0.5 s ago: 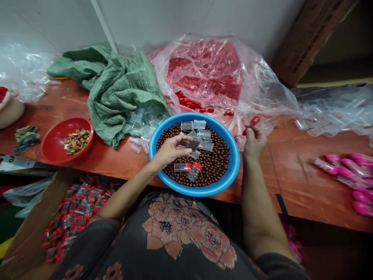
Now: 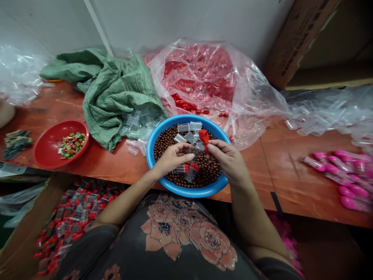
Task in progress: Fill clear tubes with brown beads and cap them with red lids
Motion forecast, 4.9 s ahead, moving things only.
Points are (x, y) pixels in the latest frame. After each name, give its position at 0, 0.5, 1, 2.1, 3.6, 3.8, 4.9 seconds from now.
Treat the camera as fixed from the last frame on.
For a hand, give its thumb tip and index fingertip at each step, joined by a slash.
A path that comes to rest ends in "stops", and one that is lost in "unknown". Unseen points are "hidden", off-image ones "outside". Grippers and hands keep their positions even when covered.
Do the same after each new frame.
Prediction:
clear plastic tube: (191, 149) (191, 151) (192, 156) (192, 159) (188, 169) (189, 169) (190, 183)
red plastic lid: (204, 138) (198, 146) (198, 151) (197, 153) (193, 160) (192, 160) (194, 173)
left hand: (196, 156)/(196, 148) (190, 155)/(193, 145) (191, 158)/(194, 149) (194, 160)/(197, 150) (192, 147)/(202, 155) (191, 147)/(197, 148) (193, 163)/(200, 158)
right hand: (207, 145)/(203, 144) (203, 151)/(197, 140) (198, 158)/(195, 148) (193, 165)/(196, 150) (184, 178)/(191, 153) (184, 177)/(189, 154) (188, 189)/(193, 167)

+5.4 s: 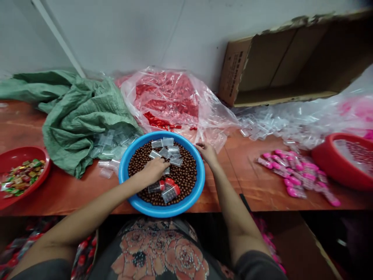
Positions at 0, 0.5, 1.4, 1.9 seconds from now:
clear plastic tube: (165, 168) (170, 167) (176, 166) (160, 160)
red plastic lid: hidden (200, 145) (205, 166) (188, 160)
left hand: (163, 169)/(169, 167) (173, 175)/(173, 168) (178, 172)/(178, 163) (165, 169)/(167, 157)
right hand: (194, 142)/(195, 145) (198, 146)/(198, 141) (203, 169)/(216, 151) (188, 159)/(195, 160)

